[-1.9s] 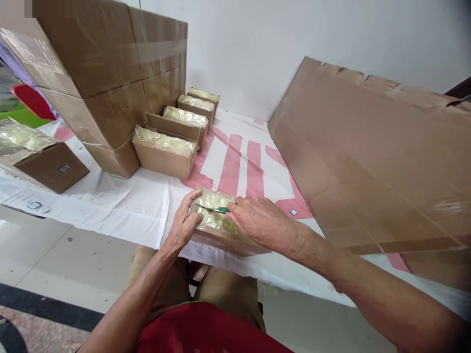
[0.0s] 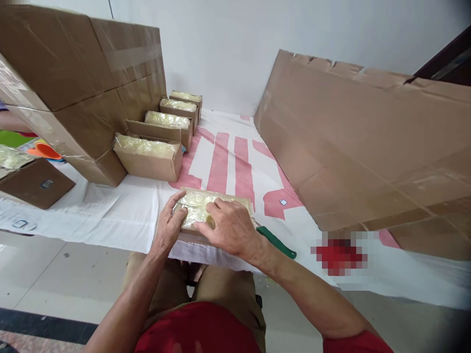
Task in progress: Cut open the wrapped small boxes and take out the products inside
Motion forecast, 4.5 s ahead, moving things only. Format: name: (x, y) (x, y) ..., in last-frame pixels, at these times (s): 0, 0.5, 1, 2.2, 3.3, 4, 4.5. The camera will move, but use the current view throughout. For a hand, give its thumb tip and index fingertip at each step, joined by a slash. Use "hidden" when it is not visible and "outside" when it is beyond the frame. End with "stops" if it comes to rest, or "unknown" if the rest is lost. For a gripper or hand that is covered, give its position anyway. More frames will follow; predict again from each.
small taped cardboard box: (206, 214) (204, 215) (211, 217) (215, 218) stops
right hand: (198, 219)/(208, 214) (212, 208)/(212, 217) (239, 192)/(238, 202) (244, 214)/(239, 215) (276, 187)/(270, 191) (242, 210)/(235, 204) (268, 219)/(262, 217)

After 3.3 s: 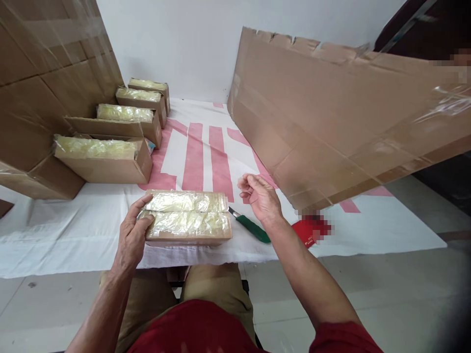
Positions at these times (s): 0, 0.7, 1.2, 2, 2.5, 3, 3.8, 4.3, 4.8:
green-handled knife: (250, 227) (250, 227) (250, 227) (192, 210) (205, 209) (263, 210) (255, 229) stops
white Super Meal pouches: hidden hidden hidden hidden hidden hidden (190, 213) (190, 213) (177, 212)
left hand: (151, 214)/(152, 198) (152, 214)/(153, 197) (152, 212)/(153, 196) (149, 211)/(153, 194) (149, 212)/(154, 196) (153, 207)/(150, 192) (152, 236)/(149, 236) (149, 246)/(154, 244) (152, 239)/(149, 233)
right hand: (245, 175)/(242, 180) (214, 204)/(207, 199) (242, 208)/(237, 207) (195, 212)/(199, 213) (212, 208)/(221, 219) (261, 209)/(263, 221) (227, 205)/(217, 195) (217, 180)/(214, 175) (189, 209)/(190, 214)

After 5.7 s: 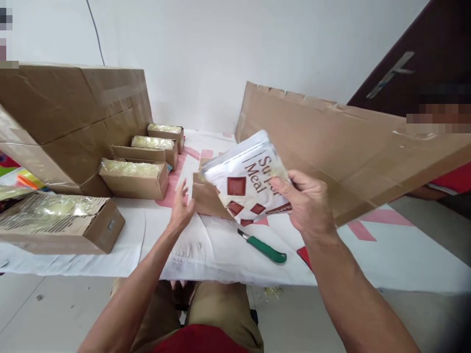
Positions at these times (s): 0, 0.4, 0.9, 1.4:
white Super Meal pouches: (247, 179) (206, 203) (166, 152) (139, 190)
left hand: (196, 198)/(187, 182) (186, 212)/(178, 192) (142, 166)/(132, 151) (145, 234)/(133, 223)
right hand: (271, 178)/(276, 185) (215, 187)/(227, 196) (188, 174)/(196, 164) (155, 201)/(156, 196)

